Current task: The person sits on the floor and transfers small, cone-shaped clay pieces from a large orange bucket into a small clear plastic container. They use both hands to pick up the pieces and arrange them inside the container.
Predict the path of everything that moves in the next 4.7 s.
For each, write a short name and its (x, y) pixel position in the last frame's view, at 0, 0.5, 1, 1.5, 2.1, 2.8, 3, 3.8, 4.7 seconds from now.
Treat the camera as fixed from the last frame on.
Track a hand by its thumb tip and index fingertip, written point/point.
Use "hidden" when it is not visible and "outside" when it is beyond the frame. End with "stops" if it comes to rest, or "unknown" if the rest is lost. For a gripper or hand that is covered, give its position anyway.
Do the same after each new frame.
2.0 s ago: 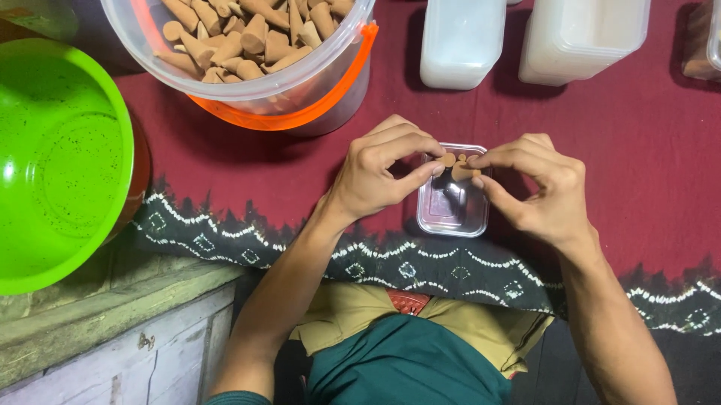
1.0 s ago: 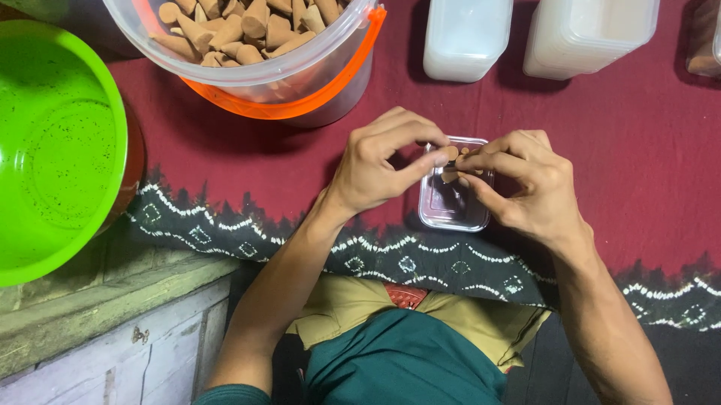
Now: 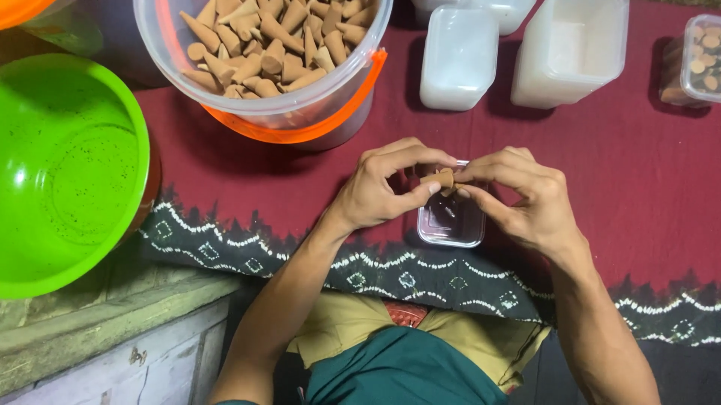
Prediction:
tan clay cone: (440, 178) (441, 172) (438, 177) (437, 180) (437, 182) (437, 183) (438, 183) (432, 191) hidden
left hand: (442, 182)/(452, 163) (436, 176)/(442, 161) (437, 187)/(439, 178) (432, 191)/(431, 188) (432, 190)/(433, 186) (437, 192)/(436, 188) (436, 191)/(435, 189) (423, 184)/(429, 182) (434, 191)/(433, 188)
right hand: (458, 190)/(457, 183) (456, 191)/(457, 183) (454, 197)/(456, 187) (454, 195)/(455, 186) (456, 195)/(455, 189) (458, 197)/(456, 191) (457, 198)/(456, 192) (452, 209)/(457, 202) (442, 221)/(436, 211)

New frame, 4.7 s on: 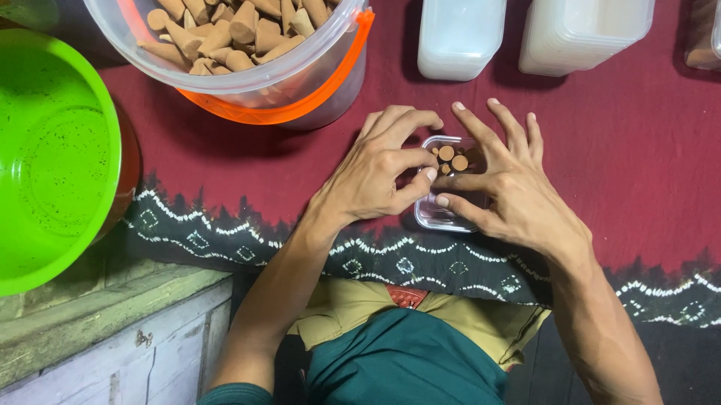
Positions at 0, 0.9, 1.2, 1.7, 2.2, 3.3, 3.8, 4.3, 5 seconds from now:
left hand: (432, 171)/(432, 168) (431, 174)/(435, 169) (433, 174)/(437, 169) (434, 166)/(440, 160) (438, 148)/(443, 125) (437, 139)/(439, 127) (429, 133)/(430, 125) (436, 134)/(435, 127) (438, 135)/(437, 128)
right hand: (442, 204)/(436, 192) (441, 203)/(431, 181) (444, 202)/(436, 180) (443, 201)/(432, 177) (483, 146)/(485, 132) (482, 141)/(480, 132) (484, 136)/(481, 128) (488, 134)/(485, 130) (490, 147)/(486, 142)

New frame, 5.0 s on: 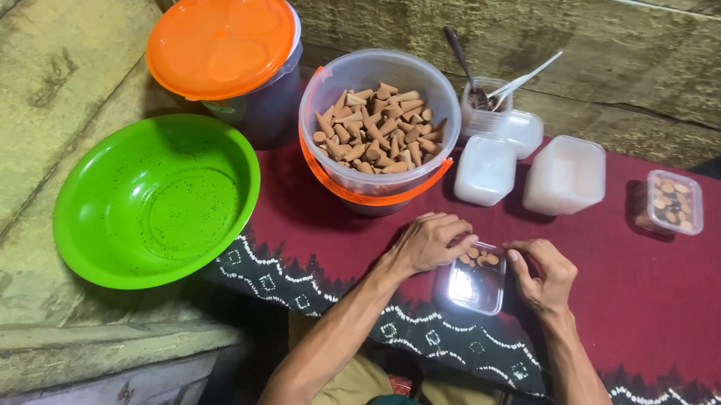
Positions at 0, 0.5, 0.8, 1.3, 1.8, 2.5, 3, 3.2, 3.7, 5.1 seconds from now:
left hand: (473, 237)/(471, 232) (470, 236)/(464, 230) (473, 244)/(474, 234) (470, 244)/(474, 243) (469, 241)/(476, 238) (468, 241)/(475, 237) (466, 239)/(471, 233) (466, 239)/(472, 235) (468, 239)/(473, 234) (452, 197)/(451, 187)
right hand: (510, 251)/(505, 248) (519, 243)/(510, 247) (505, 245)/(505, 244) (495, 254)/(497, 252) (494, 252)/(492, 249) (496, 249)/(494, 245) (497, 248)/(494, 244) (498, 251)/(496, 246) (496, 250)/(492, 246) (499, 194)/(497, 183)

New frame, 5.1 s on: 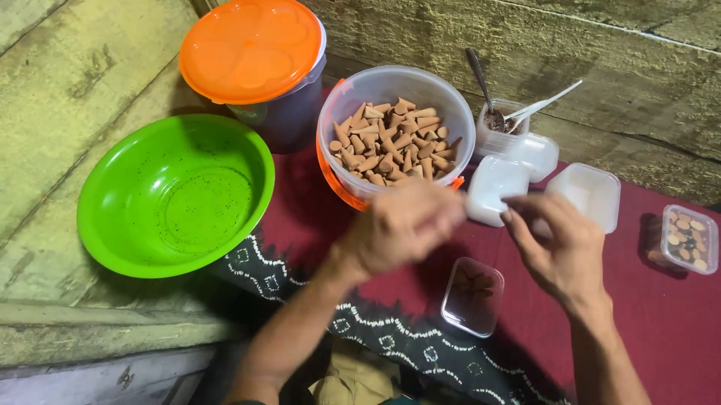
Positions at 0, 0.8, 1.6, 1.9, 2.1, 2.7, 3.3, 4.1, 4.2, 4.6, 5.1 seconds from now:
tan clay cone: hidden hidden (499, 146) (494, 146) (490, 146) (432, 141) (506, 183) (498, 266) (499, 270) (505, 269) (517, 258)
left hand: (456, 214)/(457, 204) (397, 148)/(398, 152) (368, 120)/(399, 113) (364, 112)/(394, 106) (379, 117)/(393, 113) (371, 148)/(378, 148) (487, 186)/(494, 159) (498, 268)/(502, 256) (496, 275)/(501, 260) (472, 261)/(474, 260) (476, 246)/(483, 243)
right hand: (505, 214)/(504, 204) (433, 143)/(439, 136) (508, 149)/(517, 146) (503, 151)/(511, 143) (498, 150)/(504, 143) (447, 142)/(444, 132) (515, 190)/(522, 179) (502, 274)/(507, 261) (502, 277)/(501, 257) (506, 276)/(502, 261) (517, 264)/(517, 245)

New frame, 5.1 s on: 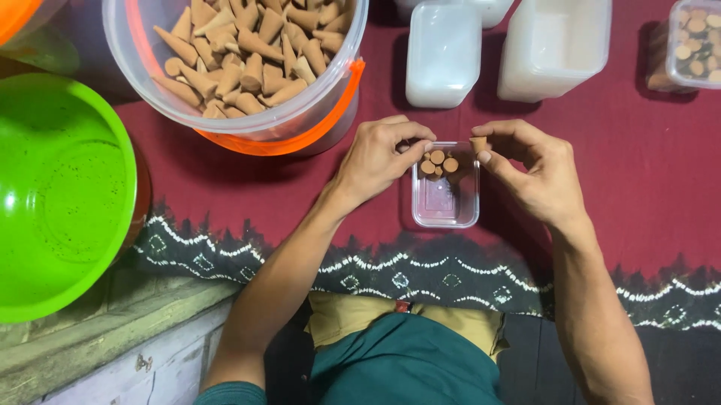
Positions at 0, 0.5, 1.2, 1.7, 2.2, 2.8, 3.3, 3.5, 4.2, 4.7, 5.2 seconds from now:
tan clay cone: (479, 145) (485, 145) (471, 157) (468, 158) (471, 172) (457, 180) (432, 199) (429, 203) (460, 176) (458, 178) (458, 183)
right hand: (479, 153)/(476, 127) (483, 155)/(483, 131) (473, 166)/(474, 144) (467, 167)/(472, 148) (468, 184)/(469, 164) (457, 191)/(464, 167) (464, 195)/(469, 173) (448, 204)/(446, 187) (460, 183)/(457, 167) (464, 188)/(467, 170) (461, 199)/(472, 171)

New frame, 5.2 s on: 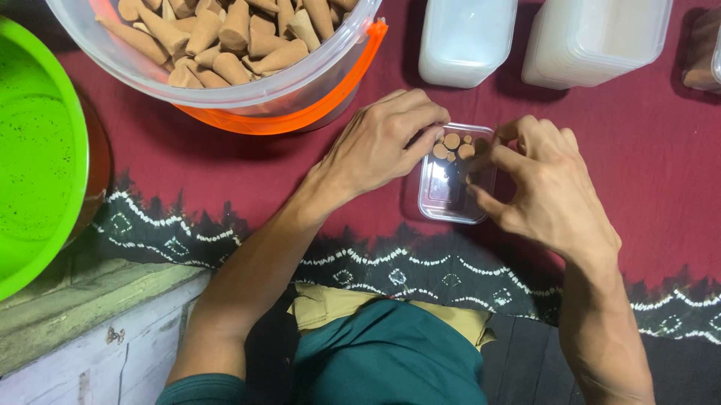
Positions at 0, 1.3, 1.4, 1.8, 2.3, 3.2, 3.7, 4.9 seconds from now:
left hand: (439, 127)/(444, 121) (440, 129)/(446, 123) (442, 128)/(447, 120) (444, 130)/(451, 118) (445, 126)/(451, 111) outside outside outside
right hand: (472, 194)/(488, 164) (475, 190)/(489, 166) (475, 191)/(488, 165) (474, 190)/(485, 166) (479, 163)/(503, 160) (401, 74)/(416, 64) outside outside

